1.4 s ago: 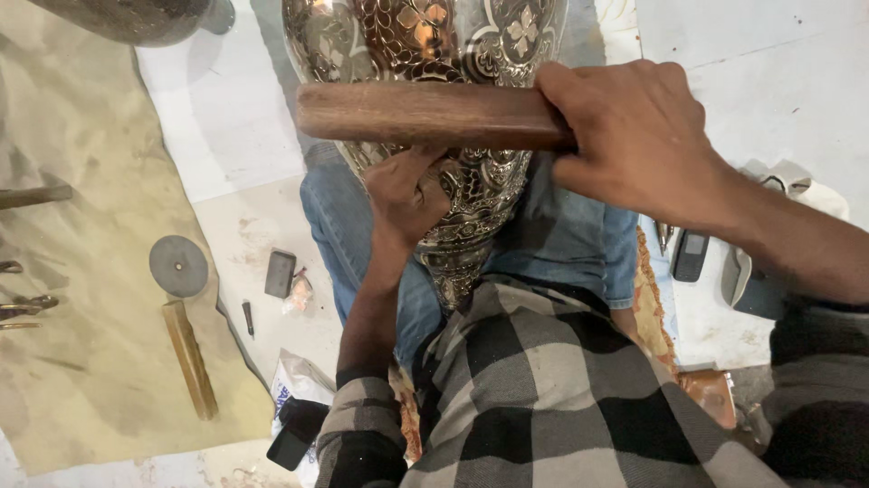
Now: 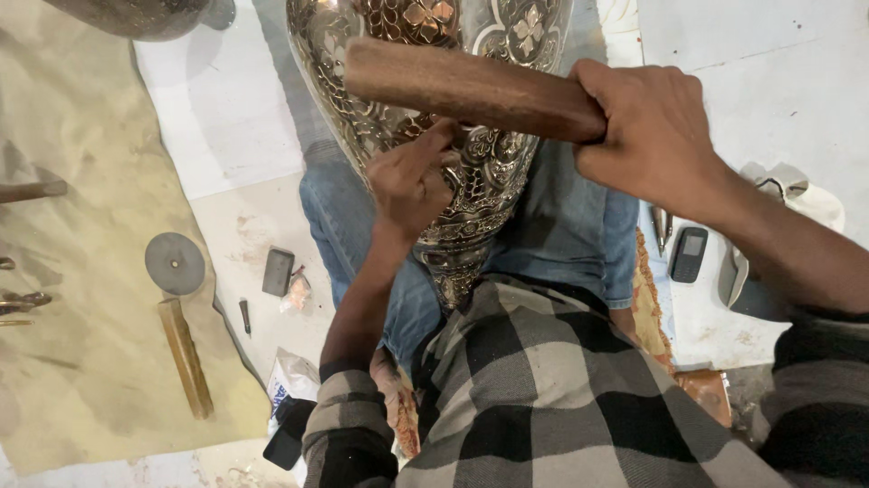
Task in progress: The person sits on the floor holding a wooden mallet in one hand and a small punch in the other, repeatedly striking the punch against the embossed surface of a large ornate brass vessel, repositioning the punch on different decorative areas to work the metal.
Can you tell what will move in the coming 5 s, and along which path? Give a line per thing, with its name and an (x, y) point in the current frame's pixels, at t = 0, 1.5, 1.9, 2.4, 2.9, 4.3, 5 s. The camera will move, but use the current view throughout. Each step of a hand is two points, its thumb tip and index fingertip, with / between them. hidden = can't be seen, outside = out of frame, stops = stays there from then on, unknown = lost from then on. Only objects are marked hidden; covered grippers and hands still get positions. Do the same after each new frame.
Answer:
wooden mallet stick: (482, 92) (531, 26) (454, 89) (450, 69) (472, 83) (546, 15) (501, 9)
small metal punch: (458, 137) (448, 123) (451, 134) (455, 128) (461, 129) (435, 125) (451, 117)
left hand: (427, 146)/(450, 120) (426, 142)/(436, 117) (426, 148)/(437, 132) (424, 157)/(437, 115) (425, 158)/(445, 118) (430, 137)/(430, 122) (433, 148)/(438, 120)
right hand: (585, 147)/(588, 119) (547, 111)/(560, 81) (571, 133)/(570, 89) (562, 129)/(563, 90) (580, 136)/(585, 99) (544, 109)/(559, 87) (536, 89)/(537, 38)

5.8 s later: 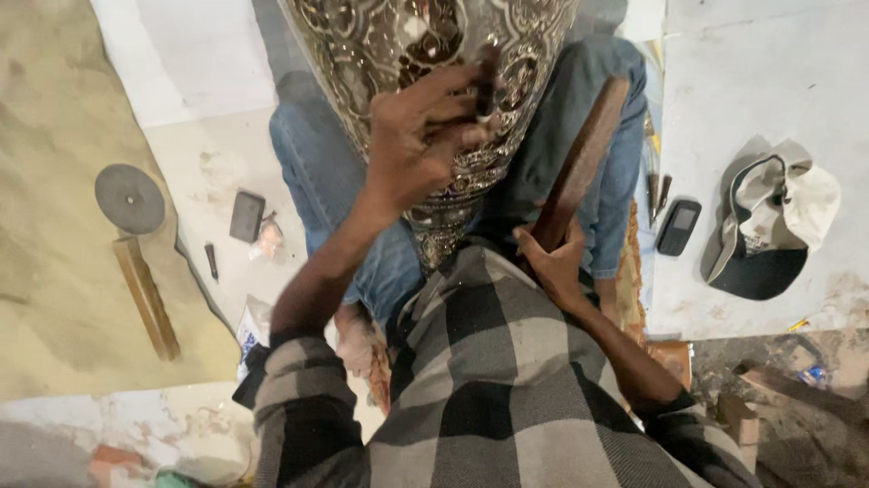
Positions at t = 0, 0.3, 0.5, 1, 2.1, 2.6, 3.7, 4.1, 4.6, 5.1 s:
wooden mallet stick: (581, 163) (570, 156) (544, 150) (654, 176) (528, 135) (521, 131) (529, 135) (527, 134) (516, 133) (556, 147)
small metal punch: (485, 88) (502, 118) (506, 133) (502, 137) (490, 131) (485, 133) (486, 147) (491, 151) (480, 118) (483, 130)
left hand: (476, 111)/(482, 72) (445, 117)/(498, 101) (441, 117)/(495, 115) (436, 137)/(493, 121) (417, 141)/(472, 115) (413, 144)/(473, 117) (415, 150)/(475, 128) (417, 155)/(479, 129) (409, 143)/(469, 105) (415, 147)/(471, 112)
right hand: (518, 226)/(540, 202) (513, 228)/(531, 198) (514, 217)/(535, 212) (553, 205)/(574, 202) (520, 208)/(546, 194) (540, 199)/(551, 179) (525, 206)/(547, 206) (529, 208)/(541, 200) (539, 207)/(556, 194) (546, 208)/(555, 197)

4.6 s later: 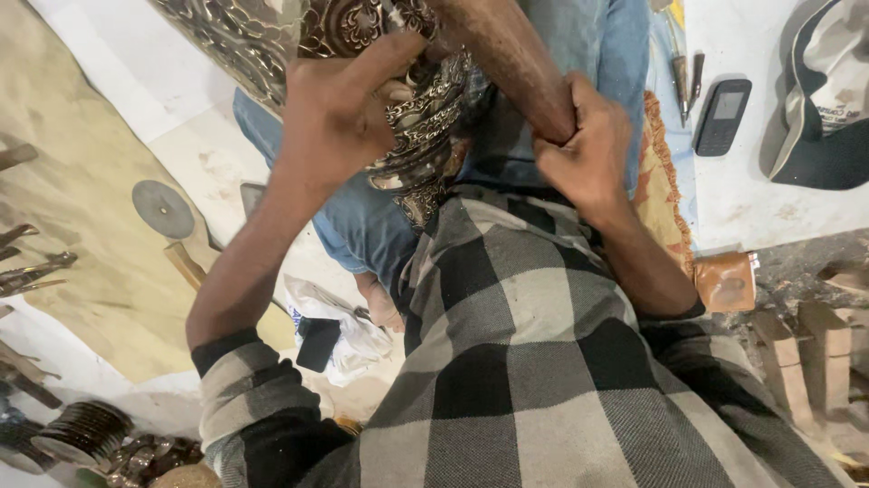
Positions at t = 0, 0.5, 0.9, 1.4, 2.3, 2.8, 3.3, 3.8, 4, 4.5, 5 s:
wooden mallet stick: (502, 47) (551, 53) (610, 64) (696, 70) (562, 38) (485, 27) (535, 28) (468, 37) (484, 26) (462, 28) (482, 24)
small metal punch: (432, 52) (440, 65) (457, 71) (456, 80) (424, 72) (431, 65) (438, 67) (432, 73) (442, 68) (436, 71) (411, 64)
left hand: (366, 101)/(408, 41) (374, 104)/(415, 49) (385, 114)/(435, 56) (386, 107)/(442, 57) (375, 101)/(409, 47) (383, 113)/(413, 51) (388, 103)/(418, 51) (390, 114)/(420, 52) (387, 117)/(419, 57) (391, 118)/(426, 52) (373, 114)/(401, 50)
right hand: (547, 130)/(563, 110) (552, 130)/(559, 115) (537, 130)/(556, 139) (571, 115)/(605, 108) (541, 107)/(588, 107) (563, 99)/(578, 73) (548, 106)/(558, 70) (548, 119)/(567, 94) (543, 120)/(555, 92) (544, 129)/(556, 95) (559, 118)/(577, 93)

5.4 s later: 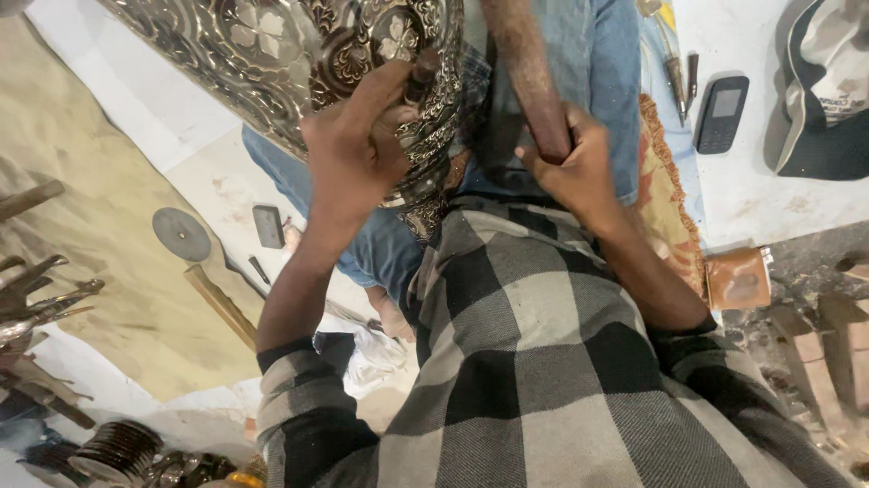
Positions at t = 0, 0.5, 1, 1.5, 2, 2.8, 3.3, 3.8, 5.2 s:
wooden mallet stick: (523, 61) (610, 55) (538, 62) (518, 60) (635, 35) (440, 41) (519, 27) (449, 49) (524, 84)
small metal punch: (421, 70) (445, 86) (452, 88) (430, 92) (427, 89) (423, 90) (436, 88) (430, 92) (466, 96)
left hand: (376, 124)/(396, 66) (388, 123)/(422, 73) (396, 130)/(433, 71) (378, 124)/(407, 82) (386, 133)/(406, 75) (391, 138)/(406, 75) (393, 145)/(414, 80) (390, 135)/(416, 79) (392, 134)/(438, 81)
right hand: (523, 152)/(539, 129) (552, 128)/(568, 134) (548, 151)/(560, 136) (555, 137)/(572, 118) (561, 106)/(571, 102) (544, 109)/(553, 74) (543, 111)/(551, 76) (550, 115)/(559, 86) (518, 179)/(532, 153)

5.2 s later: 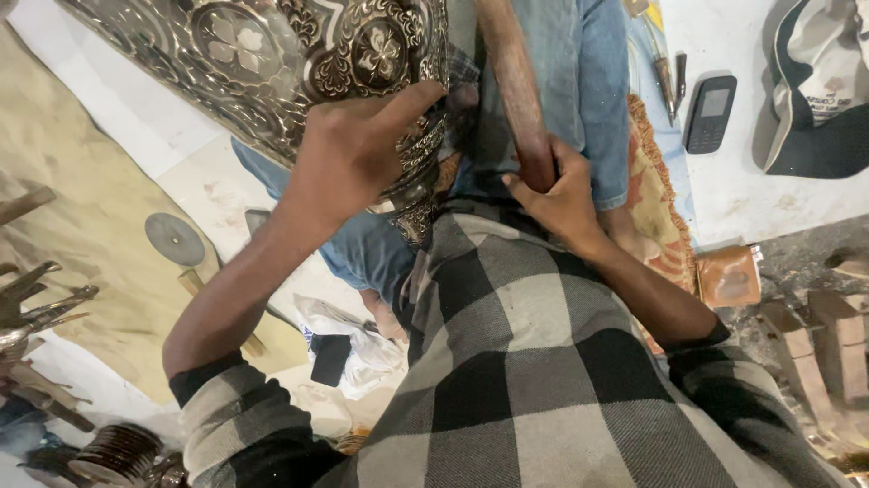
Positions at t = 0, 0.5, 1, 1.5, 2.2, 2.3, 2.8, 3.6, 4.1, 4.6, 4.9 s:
wooden mallet stick: (515, 84) (620, 79) (520, 69) (482, 74) (580, 54) (487, 65) (575, 61) (539, 64) (519, 37) (330, 127) (248, 194)
small metal punch: (455, 99) (468, 105) (457, 109) (443, 97) (453, 99) (451, 101) (456, 104) (320, 91) (333, 150) hidden hidden
left hand: (381, 138)/(426, 85) (403, 127)/(446, 84) (390, 127)/(438, 81) (390, 133)/(425, 82) (393, 142)/(428, 85) (394, 144)/(429, 87) (396, 141)/(434, 87) (335, 98)/(343, 93) (370, 136)/(324, 124) (365, 149)/(359, 131) (377, 155)/(365, 139)
right hand: (510, 179)/(524, 152) (532, 149)/(551, 154) (514, 168)/(527, 148) (540, 162)/(546, 140) (530, 148)/(547, 139) (533, 162)/(549, 147) (523, 151)/(540, 146) (514, 168)/(533, 138) (529, 140)/(555, 123) (526, 128)/(463, 58) (486, 152)/(391, 89)

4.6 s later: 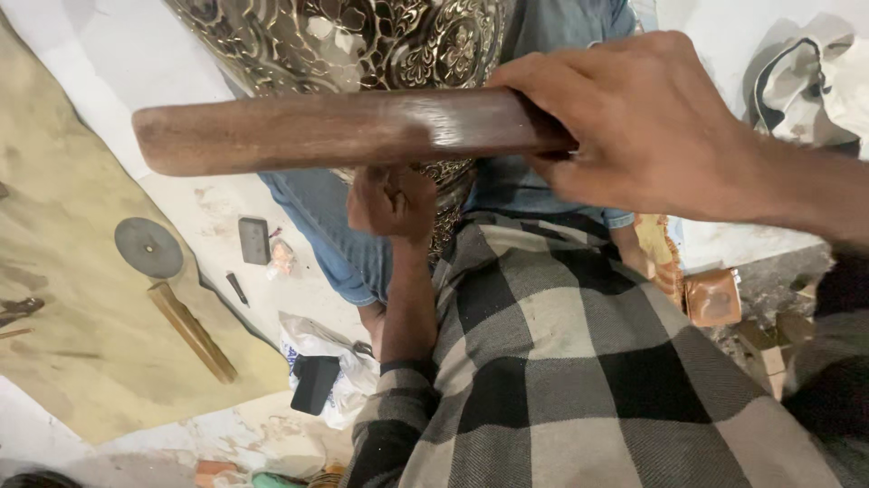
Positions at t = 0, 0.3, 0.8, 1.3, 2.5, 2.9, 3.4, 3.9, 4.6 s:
wooden mallet stick: (367, 130) (298, 183) (324, 204) (375, 178) (379, 156) (378, 140) (369, 126) (375, 107) (273, 216)
left hand: (381, 160)/(378, 141) (394, 166)/(382, 150) (405, 165)/(378, 137) (416, 158)/(388, 135) (399, 152)/(396, 165) (384, 163)/(394, 155) (382, 168)/(389, 128) (368, 144)/(371, 120) (411, 150)/(391, 133)
right hand: (556, 145)/(508, 74) (535, 159)/(461, 89) (519, 149)/(487, 98) (526, 143)/(536, 91) (563, 112)/(550, 86) (558, 112)/(548, 77) (563, 101)/(561, 60) (570, 116)/(555, 59) (538, 173)/(473, 102)

